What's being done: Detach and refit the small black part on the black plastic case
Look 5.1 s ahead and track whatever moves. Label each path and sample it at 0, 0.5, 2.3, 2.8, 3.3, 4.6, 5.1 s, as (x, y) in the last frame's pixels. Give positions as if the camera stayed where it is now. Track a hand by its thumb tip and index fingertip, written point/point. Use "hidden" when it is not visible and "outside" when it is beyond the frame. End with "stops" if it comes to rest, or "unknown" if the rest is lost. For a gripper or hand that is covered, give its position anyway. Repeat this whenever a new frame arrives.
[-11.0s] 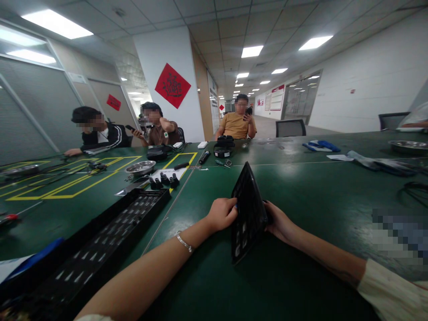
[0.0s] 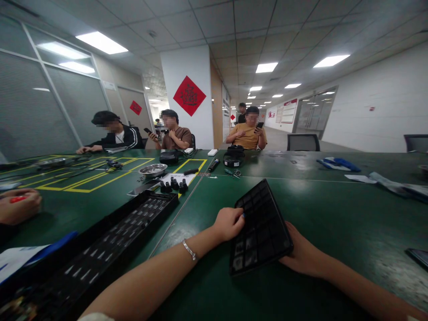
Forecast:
black plastic case: (260, 228) (259, 228) (247, 239) (253, 241) (251, 242) (247, 237) (255, 230)
small black plastic part: hidden hidden (269, 216) (273, 215) (267, 216) (253, 219) (258, 211)
right hand: (274, 252)/(263, 227) (273, 250)/(263, 232) (260, 218)/(264, 206) (267, 217)/(267, 207) (261, 219)/(260, 206) (240, 280)/(226, 257) (255, 270)/(228, 257)

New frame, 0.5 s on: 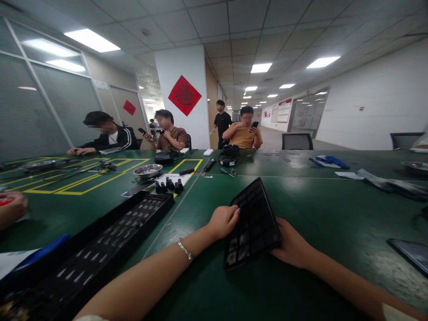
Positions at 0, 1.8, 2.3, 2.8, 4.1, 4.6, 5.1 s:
black plastic case: (253, 225) (240, 235) (246, 237) (245, 239) (241, 234) (249, 227) (256, 220)
small black plastic part: hidden (261, 213) (265, 212) (259, 213) (247, 216) (251, 208) (260, 204)
right hand: (266, 246)/(256, 228) (252, 215)/(256, 203) (259, 214)/(259, 204) (254, 215)/(252, 204) (233, 275)/(220, 254) (248, 265)/(222, 254) (257, 249)/(246, 232)

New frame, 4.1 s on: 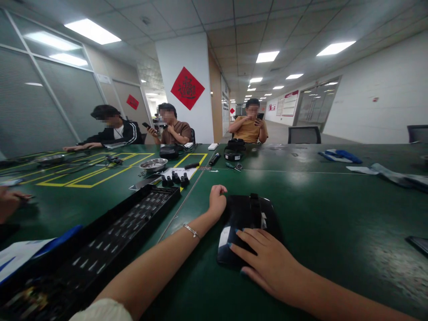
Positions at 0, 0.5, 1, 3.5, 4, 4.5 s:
black plastic case: (250, 227) (258, 220) (264, 214) (389, 202) (382, 199) (374, 196)
small black plastic part: (256, 210) (260, 202) (268, 198) (410, 185) (406, 180) (401, 175)
left hand: (220, 200)/(225, 194) (221, 199)/(225, 194) (221, 200)/(224, 190) (226, 202)/(232, 199) stops
right hand: (243, 268)/(229, 246) (257, 258)/(231, 247) (266, 243)/(253, 225) (385, 191)/(417, 188) unknown

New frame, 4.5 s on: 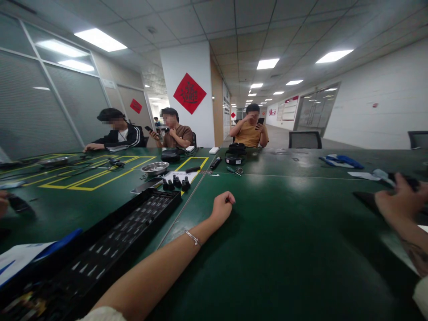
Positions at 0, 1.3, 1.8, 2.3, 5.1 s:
black plastic case: (378, 203) (418, 214) (401, 210) hidden (277, 222)
small black plastic part: (405, 182) (227, 242) stops
left hand: (227, 205)/(233, 203) (220, 203)/(225, 201) (222, 204)/(225, 202) (222, 204)/(227, 202) (224, 205)/(229, 203)
right hand: (380, 185)/(397, 174) (333, 177)/(346, 167) (386, 205)/(423, 200) unknown

